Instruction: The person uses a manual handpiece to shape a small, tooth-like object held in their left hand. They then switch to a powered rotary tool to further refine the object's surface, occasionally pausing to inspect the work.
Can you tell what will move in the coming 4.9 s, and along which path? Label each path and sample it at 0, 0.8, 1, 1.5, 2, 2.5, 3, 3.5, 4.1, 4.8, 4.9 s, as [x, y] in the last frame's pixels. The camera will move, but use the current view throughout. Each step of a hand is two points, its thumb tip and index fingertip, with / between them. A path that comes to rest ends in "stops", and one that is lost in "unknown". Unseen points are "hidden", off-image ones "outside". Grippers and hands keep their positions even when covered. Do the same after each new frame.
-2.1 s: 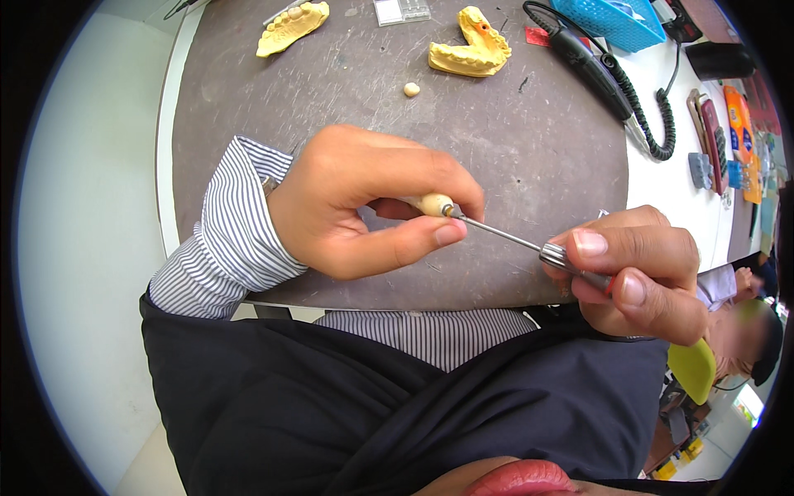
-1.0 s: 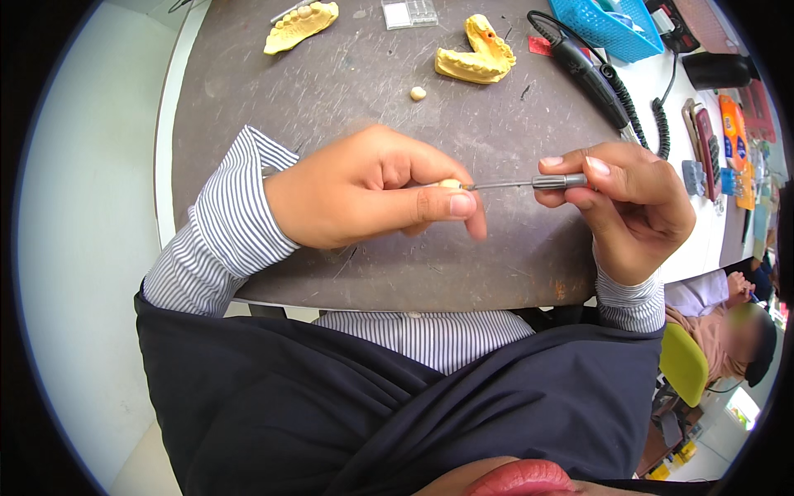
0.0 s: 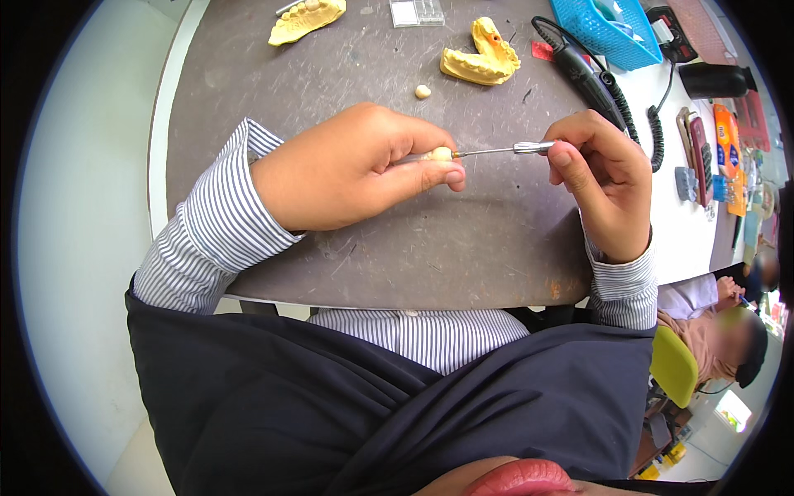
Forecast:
white holder handle with cream and metal tip: [419, 157] [435, 178] [416, 158] [426, 146] [418, 151] [409, 157] [409, 153] stops
small metal screwdriver: [519, 149] [528, 176] [526, 149] [504, 143] [524, 213] [519, 150] [516, 145] [513, 151] [511, 145] stops
left hand: [446, 177]/[444, 182] [459, 206]/[446, 240] [460, 183]/[456, 196] [436, 162]/[434, 149] [455, 238]/[438, 287] [457, 182]/[444, 204] [452, 176]/[440, 194] [445, 177]/[437, 188] [440, 172]/[436, 183] stops
right hand: [550, 151]/[549, 147] [550, 193]/[559, 145] [568, 159]/[559, 109] [529, 147]/[534, 152] [536, 222]/[552, 194] [561, 152]/[555, 118] [554, 147]/[554, 125] [547, 160]/[547, 143] [540, 157]/[548, 135] [550, 147]/[551, 131] [548, 147]/[549, 131]

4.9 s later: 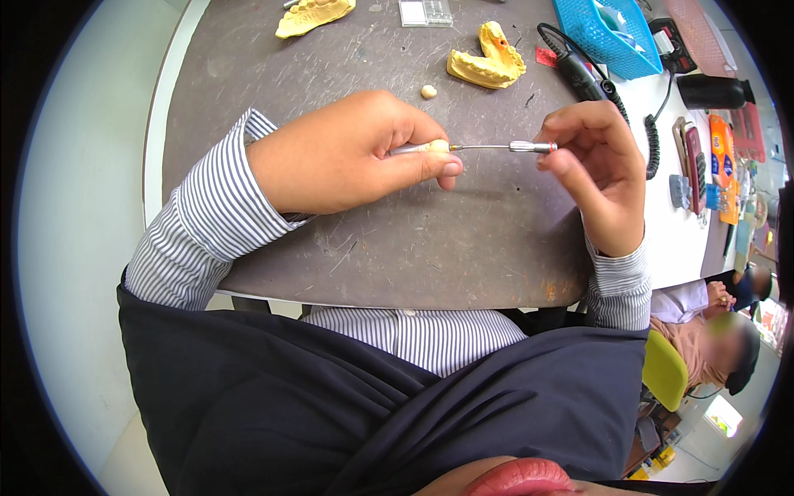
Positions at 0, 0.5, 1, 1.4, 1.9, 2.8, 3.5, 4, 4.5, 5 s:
white holder handle with cream and metal tip: [409, 149] [425, 161] [401, 243] [452, 195] [431, 142] [461, 160] [360, 69] [399, 100] [476, 103] [444, 112]
small metal screwdriver: [512, 146] [524, 163] [531, 222] [544, 188] [576, 154] [533, 122] hidden hidden hidden hidden
small ivory dental crown: [428, 92] [428, 92] [428, 92] [428, 92] [428, 92] [428, 92] [428, 92] [463, 89] [514, 88] [496, 89]
left hand: [443, 169]/[434, 181] [463, 189]/[443, 221] [462, 234]/[434, 313] [470, 213]/[458, 212] [478, 160]/[468, 183] [457, 140]/[464, 207] [382, 11]/[388, 95] [412, 65]/[429, 122] [471, 118]/[472, 152] [481, 129]/[476, 141]
right hand: [550, 151]/[551, 136] [565, 170]/[571, 156] [566, 229]/[582, 220] [574, 199]/[589, 191] [598, 155]/[619, 152] [564, 136]/[572, 121] [513, 130]/[505, 97] [487, 86]/[479, 58] [530, 99]/[516, 66] [524, 116]/[519, 85]

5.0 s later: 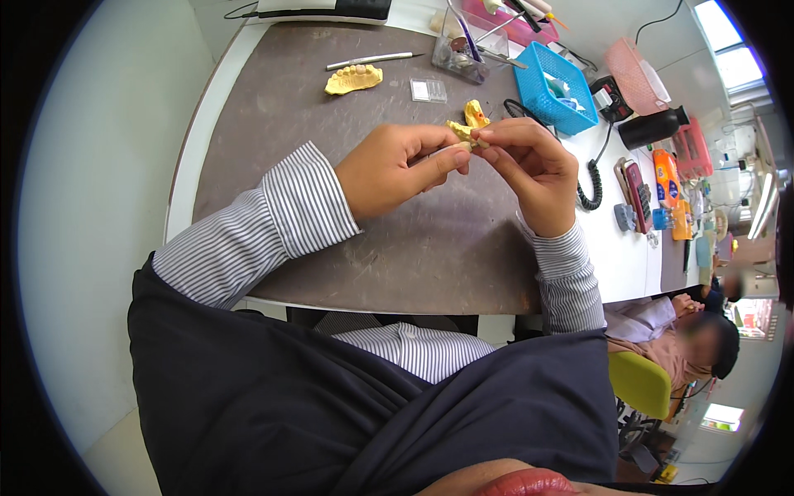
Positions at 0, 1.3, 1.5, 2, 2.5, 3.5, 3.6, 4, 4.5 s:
white holder handle with cream and metal tip: [443, 151] [415, 194] [416, 195] [431, 164] [435, 167] [443, 164] stops
small ivory dental crown: [475, 135] [477, 152] [472, 154] [472, 150] [474, 155] stops
left hand: [466, 159]/[460, 172] [467, 157]/[474, 196] [467, 162]/[472, 192] [461, 171]/[461, 168] [460, 175]/[463, 172] [449, 173]/[459, 151] [448, 172]/[462, 147] [447, 170]/[458, 144] [456, 176]/[465, 153]
right hand: [490, 153]/[487, 133] [484, 165]/[486, 146] [481, 165]/[480, 148] [478, 159]/[481, 139] [484, 165]/[484, 144] [484, 163]/[485, 146] [480, 167]/[484, 147] [483, 164]/[485, 144] [478, 170]/[477, 148]

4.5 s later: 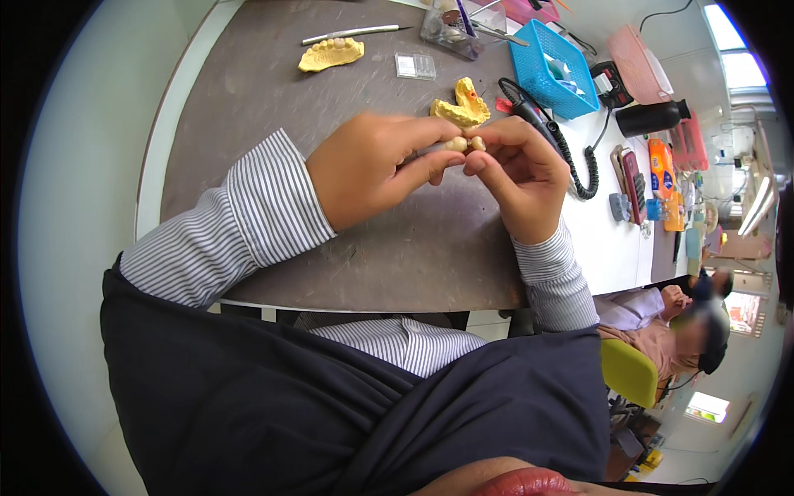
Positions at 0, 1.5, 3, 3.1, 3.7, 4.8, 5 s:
white holder handle with cream and metal tip: [434, 149] [440, 147] [453, 59] [459, 62] [388, 81] [512, 171] [514, 175]
small ivory dental crown: [476, 144] [468, 144] [469, 62] [473, 65] [488, 150] [534, 178] [534, 180]
left hand: [447, 164]/[458, 138] [441, 163]/[456, 135] [439, 69]/[447, 54] [441, 72]/[451, 59] [450, 160]/[482, 127] [502, 182]/[516, 170] [498, 188]/[513, 173]
right hand: [473, 159]/[473, 133] [476, 157]/[471, 138] [267, 318]/[234, 308] [268, 331]/[238, 322] [337, 209]/[305, 159] [452, 173]/[456, 133] [457, 169]/[458, 134]

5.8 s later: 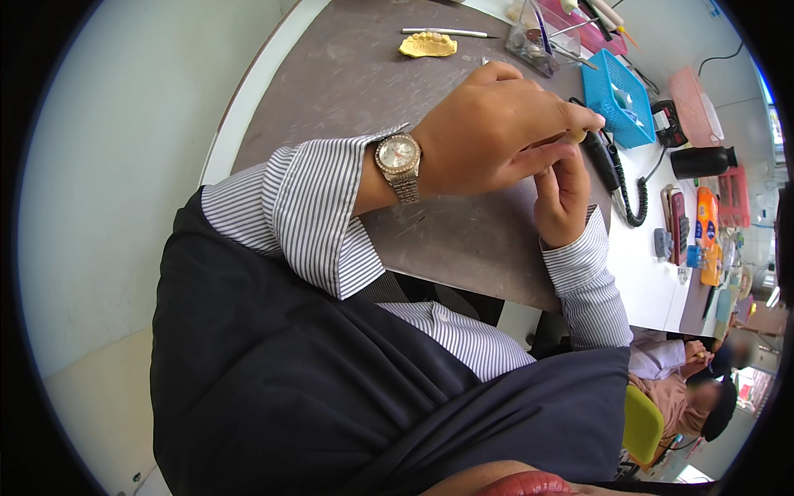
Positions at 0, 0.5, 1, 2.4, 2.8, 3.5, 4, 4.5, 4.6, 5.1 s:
white holder handle with cream and metal tip: [572, 138] [552, 137] [557, 149] [544, 157] [551, 151] [546, 150] [552, 156] [552, 170] [551, 171] [544, 180]
small ivory dental crown: [572, 135] [557, 104] [540, 118] [529, 138] [535, 120] [533, 121] [537, 126] [532, 130] [525, 122] [520, 140]
left hand: [562, 155]/[594, 125] [542, 111]/[556, 96] [536, 112]/[551, 115] [534, 130]/[540, 136] [523, 123]/[538, 112] [524, 124]/[537, 114] [525, 133]/[544, 118] [520, 135]/[539, 119] [516, 130]/[532, 116] [508, 146]/[523, 132]
right hand: [540, 158]/[535, 133] [549, 147]/[530, 129] [557, 162]/[552, 159] [555, 162]/[528, 190] [550, 157]/[540, 156] [542, 160]/[548, 154] [545, 163]/[545, 153] [542, 171]/[545, 171] [541, 173]/[545, 175] [532, 183]/[540, 186]

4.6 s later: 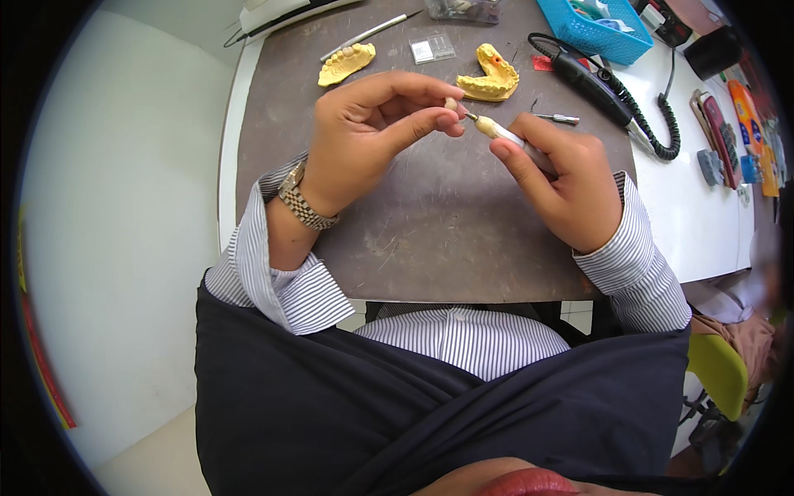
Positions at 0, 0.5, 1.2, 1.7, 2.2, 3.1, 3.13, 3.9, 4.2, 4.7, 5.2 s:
white holder handle with cream and metal tip: [517, 144] [518, 157] [511, 162] [496, 140] [523, 130] stops
small ivory dental crown: [452, 104] [461, 126] [464, 139] [449, 111] [462, 117] [473, 131] [473, 131] [470, 118] [463, 110] stops
black rotary handpiece with coiled cord: [595, 92] [595, 92] [595, 92] [595, 92] [595, 84] [723, 80] [729, 85] [755, 160] [743, 150] [677, 116] [669, 136]
left hand: [445, 120]/[458, 92] [449, 140]/[463, 113] [451, 154]/[466, 125] [440, 132]/[448, 97] [452, 139]/[464, 103] [461, 151]/[476, 120] [461, 150]/[476, 120] [456, 138]/[476, 106] [454, 136]/[472, 98] [446, 119]/[466, 94] [450, 114]/[470, 97]
right hand: [502, 154]/[516, 150] [501, 167]/[517, 164] [493, 174]/[508, 168] [500, 154]/[496, 124] [597, 93]/[612, 77] [741, 90]/[722, 67] [742, 93]/[728, 71] unknown

